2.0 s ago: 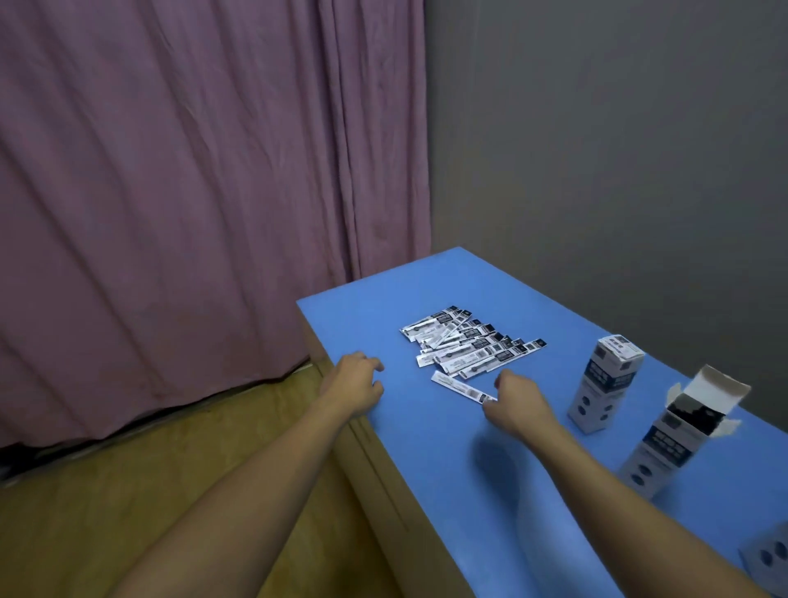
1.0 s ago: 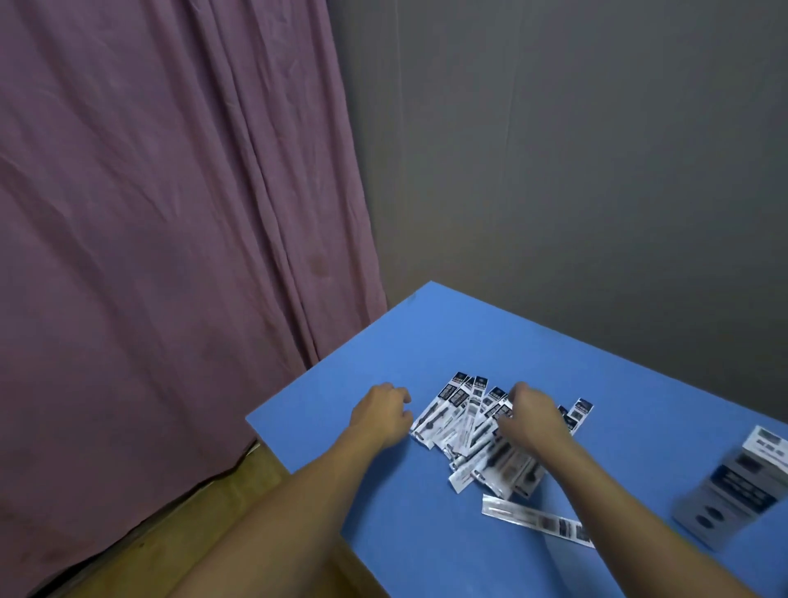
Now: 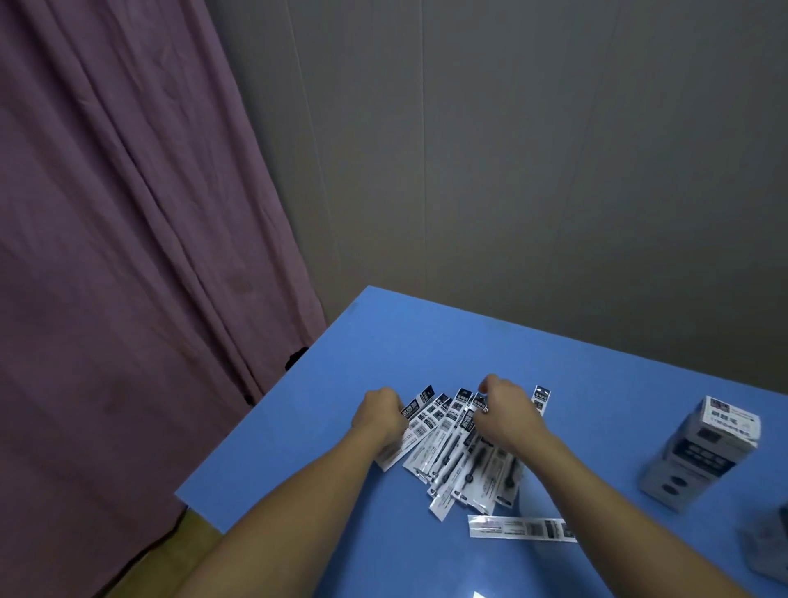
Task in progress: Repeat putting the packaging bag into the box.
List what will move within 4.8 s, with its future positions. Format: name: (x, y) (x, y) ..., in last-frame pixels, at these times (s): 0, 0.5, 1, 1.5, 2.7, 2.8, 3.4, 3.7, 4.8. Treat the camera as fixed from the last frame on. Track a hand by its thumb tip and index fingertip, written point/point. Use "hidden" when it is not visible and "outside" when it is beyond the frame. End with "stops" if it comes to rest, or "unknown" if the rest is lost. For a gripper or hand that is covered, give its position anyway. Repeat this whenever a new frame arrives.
open white and navy carton: (768, 545) (768, 545) (768, 545) (768, 545) (768, 545) (768, 545) outside outside outside
slim black and white refill packet: (408, 412) (420, 395) (508, 435) (628, 525) (713, 556) (725, 559) outside outside outside
left hand: (392, 424)/(396, 424) (410, 401)/(411, 405) (498, 440)/(495, 444) (625, 527)/(625, 532) (732, 560)/(714, 545) (736, 561)/(729, 546) outside outside outside
right hand: (484, 406)/(483, 386) (507, 437)/(510, 420) (630, 549)/(642, 523) outside outside outside outside outside outside

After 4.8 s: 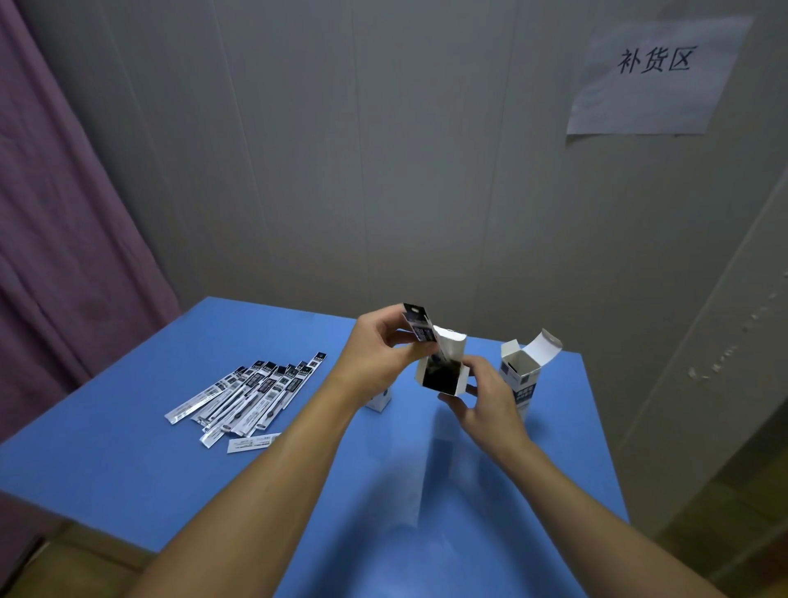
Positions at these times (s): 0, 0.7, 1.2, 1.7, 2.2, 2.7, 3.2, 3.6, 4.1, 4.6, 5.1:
open white and navy carton: (443, 376) (451, 378) (442, 384) (442, 390) (440, 395) (455, 396) (447, 399) stops
slim black and white refill packet: (426, 333) (439, 356) (445, 357) (440, 370) hidden hidden hidden hidden hidden hidden hidden
left hand: (435, 347)/(432, 331) (442, 366)/(445, 358) (446, 365)/(446, 351) (441, 370)/(447, 366) (438, 373)/(443, 374) (377, 381)/(387, 373) (316, 428)/(327, 417) (276, 464)/(278, 456) (147, 491)/(150, 476) (80, 471)/(86, 456) (149, 411)/(155, 404)
right hand: (442, 394)/(451, 364) (446, 397)/(454, 371) (439, 407)/(449, 381) (433, 411)/(447, 385) (437, 413)/(448, 391) (451, 403)/(468, 387) (466, 439)/(472, 441) (421, 448)/(421, 443) (289, 449)/(290, 436) (216, 439)/(219, 428) (227, 407)/(233, 395)

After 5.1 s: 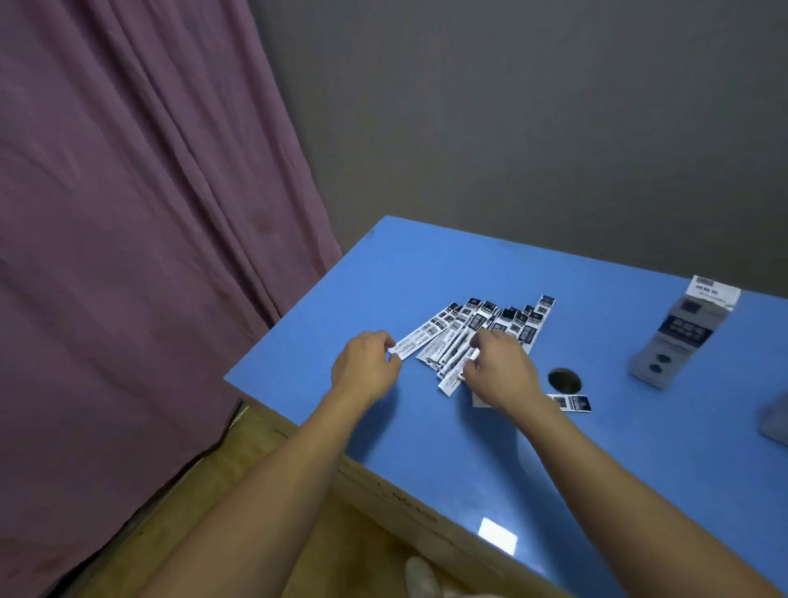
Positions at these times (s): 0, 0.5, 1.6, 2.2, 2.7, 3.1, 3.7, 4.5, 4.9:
open white and navy carton: (776, 419) (776, 419) (776, 419) (776, 419) (776, 419) (776, 419) (776, 419) outside outside
bunch of slim refill packets: (424, 333) (437, 319) (406, 312) (462, 335) (629, 398) (786, 449) (776, 399) (762, 357) outside
left hand: (392, 351)/(392, 341) (428, 330)/(417, 318) (397, 316)/(400, 317) (452, 343)/(449, 346) (620, 408)/(613, 413) (770, 460)/(767, 462) (769, 419)/(769, 407) (759, 376)/(777, 365) outside
right hand: (478, 358)/(476, 343) (495, 336)/(498, 323) (479, 338)/(484, 325) (543, 419)/(560, 400) (731, 535)/(750, 505) outside outside outside outside

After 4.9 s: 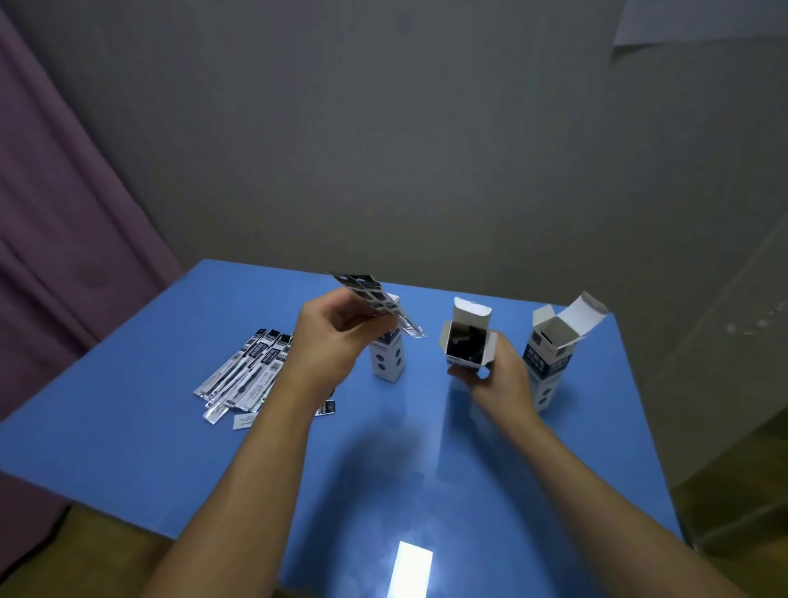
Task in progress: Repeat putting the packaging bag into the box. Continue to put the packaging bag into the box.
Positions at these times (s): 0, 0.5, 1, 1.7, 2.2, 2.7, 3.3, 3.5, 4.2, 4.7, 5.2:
open white and navy carton: (467, 346) (466, 340) (456, 337) (459, 336) (461, 334) (464, 336) (469, 348) (464, 353) (450, 360) stops
bunch of slim refill packets: (382, 303) (430, 285) (442, 293) (452, 299) (456, 305) hidden hidden hidden hidden hidden hidden
left hand: (388, 323)/(386, 311) (444, 306)/(443, 292) (445, 308)/(446, 295) (441, 308)/(453, 284) (445, 313)/(453, 299) (448, 320)/(456, 306) (400, 330)/(412, 323) (362, 357)/(375, 350) (276, 422)/(279, 416) (128, 460)/(138, 448) (131, 429)/(140, 420)
right hand: (450, 368)/(466, 342) (451, 363)/(465, 336) (444, 357)/(456, 327) (449, 357)/(460, 327) (453, 357)/(462, 327) (454, 361)/(464, 332) (458, 365)/(476, 342) (449, 367)/(470, 344) (451, 415)/(454, 416) (292, 419)/(294, 403) (252, 398)/(256, 382)

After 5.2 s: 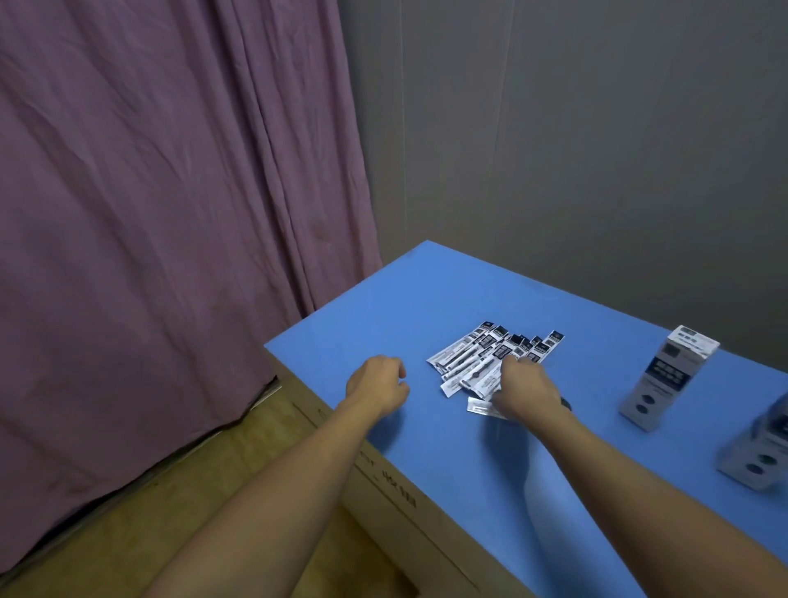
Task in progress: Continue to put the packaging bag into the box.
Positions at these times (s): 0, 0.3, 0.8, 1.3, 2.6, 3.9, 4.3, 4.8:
open white and navy carton: (761, 449) (761, 449) (761, 449) (761, 449) (761, 449) (761, 449) (761, 449) (780, 438)
bunch of slim refill packets: (459, 344) (459, 344) (461, 333) (431, 328) (518, 367) (703, 489) (701, 467) (714, 422)
left hand: (399, 378)/(400, 372) (421, 342)/(423, 338) (439, 340)/(443, 335) (421, 331)/(422, 333) (495, 369)/(509, 374) (680, 499)/(701, 496) (685, 482)/(703, 473) (705, 459)/(726, 439)
right hand: (505, 391)/(508, 376) (508, 355)/(510, 340) (524, 336)/(525, 320) (509, 330)/(509, 316) (608, 478)/(626, 462) outside outside outside

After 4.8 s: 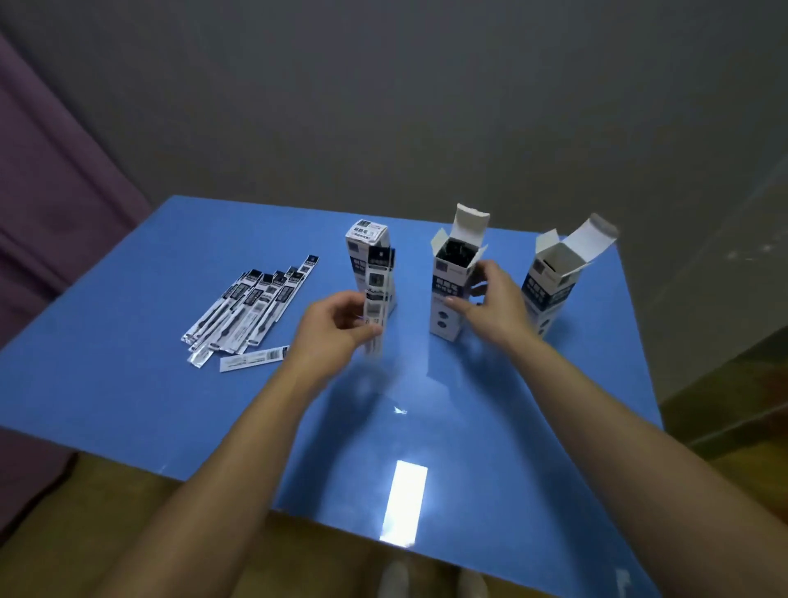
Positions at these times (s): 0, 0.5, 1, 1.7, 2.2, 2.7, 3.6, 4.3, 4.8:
open white and navy carton: (452, 287) (439, 340) (442, 350) (441, 339) (439, 345) (441, 347) (438, 346) (436, 338) (436, 312)
bunch of slim refill packets: (378, 300) (380, 248) (416, 280) (447, 305) (448, 313) (442, 324) hidden hidden hidden
left hand: (376, 334)/(380, 313) (419, 294)/(414, 268) (441, 310)/(436, 289) (438, 317)/(444, 303) (441, 314)/(441, 308) (426, 323)/(437, 316) (432, 321)/(435, 319) (427, 307)/(433, 298) (429, 316)/(424, 256)
right hand: (446, 298)/(465, 277) (449, 359)/(445, 324) (449, 363)/(446, 328) (445, 358)/(445, 326) (447, 362)/(442, 325) (448, 365)/(442, 328) (445, 366)/(439, 332) (443, 362)/(437, 325) (438, 320)/(445, 288)

